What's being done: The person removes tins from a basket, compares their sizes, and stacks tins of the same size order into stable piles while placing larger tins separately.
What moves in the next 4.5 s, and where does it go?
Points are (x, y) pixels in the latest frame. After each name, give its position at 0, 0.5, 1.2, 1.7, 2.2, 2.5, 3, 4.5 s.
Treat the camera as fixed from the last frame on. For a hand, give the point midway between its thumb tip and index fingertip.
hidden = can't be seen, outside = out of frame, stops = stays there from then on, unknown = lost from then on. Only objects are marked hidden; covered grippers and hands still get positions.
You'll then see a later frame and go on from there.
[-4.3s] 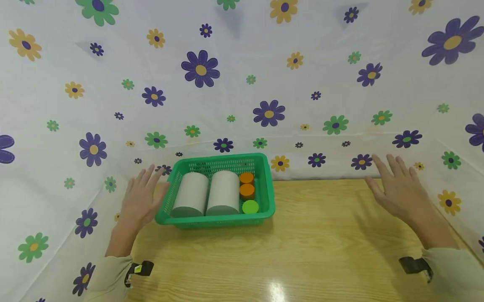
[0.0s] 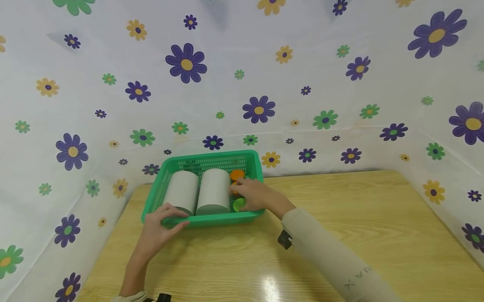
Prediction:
green round tin: (239, 205) (238, 206) (238, 204) (238, 200) (241, 195) (243, 194) (254, 195) (292, 187)
right hand: (236, 202) (236, 203) (238, 204) (236, 203) (237, 197) (238, 195) (247, 195) (287, 187)

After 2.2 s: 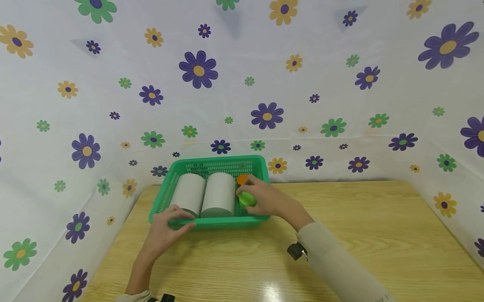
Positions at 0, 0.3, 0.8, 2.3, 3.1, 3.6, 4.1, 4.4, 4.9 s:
green round tin: (247, 199) (249, 198) (260, 200) (298, 192) (313, 184) (308, 184) (300, 185) (298, 188) (294, 195)
right hand: (244, 201) (245, 199) (254, 199) (294, 192) (310, 186) (306, 185) (299, 185) (295, 188) (292, 193)

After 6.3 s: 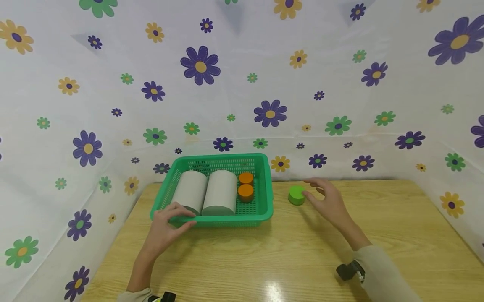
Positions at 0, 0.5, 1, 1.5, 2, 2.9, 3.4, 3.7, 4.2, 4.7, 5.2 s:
right hand: (304, 186) (296, 187) (280, 185) (263, 185) (252, 189) (242, 192) stops

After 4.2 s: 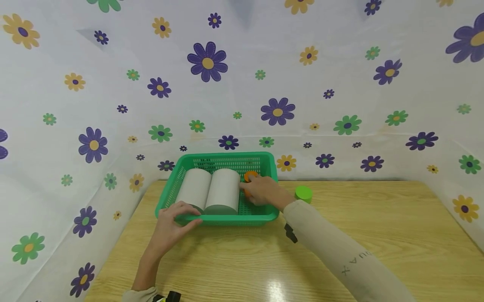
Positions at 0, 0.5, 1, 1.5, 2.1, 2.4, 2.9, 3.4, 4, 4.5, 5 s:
orange round tin: (247, 192) (249, 191) (253, 190) (258, 190) (272, 192) (278, 192) (289, 189) (301, 182) (312, 179) (316, 178) (313, 182)
right hand: (245, 192) (247, 192) (248, 191) (253, 192) (265, 191) (271, 191) (282, 188) (294, 182) (304, 177) (309, 177) (308, 180)

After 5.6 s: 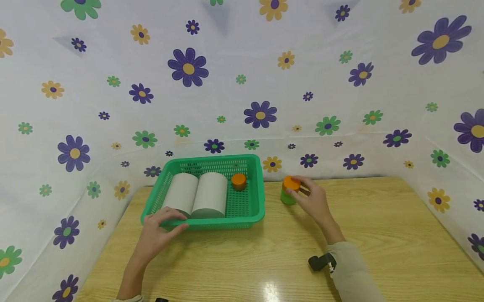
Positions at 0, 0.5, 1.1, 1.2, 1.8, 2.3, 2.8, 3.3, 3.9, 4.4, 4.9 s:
right hand: (289, 183) (288, 185) (288, 186) (288, 186) (290, 180) (286, 180) (277, 184) (264, 185) (252, 181) (243, 178) (239, 177)

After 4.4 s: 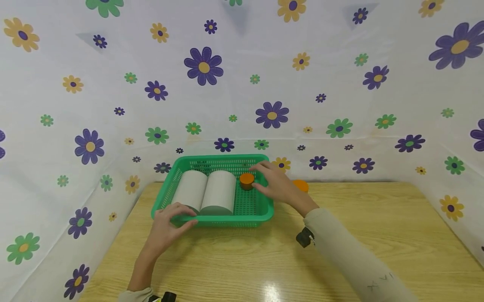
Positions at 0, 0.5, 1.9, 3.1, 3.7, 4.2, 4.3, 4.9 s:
orange round tin: (247, 181) (247, 181) (244, 180) (249, 172) (263, 175) (274, 177) (276, 177) (290, 174)
right hand: (252, 177) (248, 177) (242, 180) (246, 174) (259, 176) (268, 177) (271, 177) (285, 174)

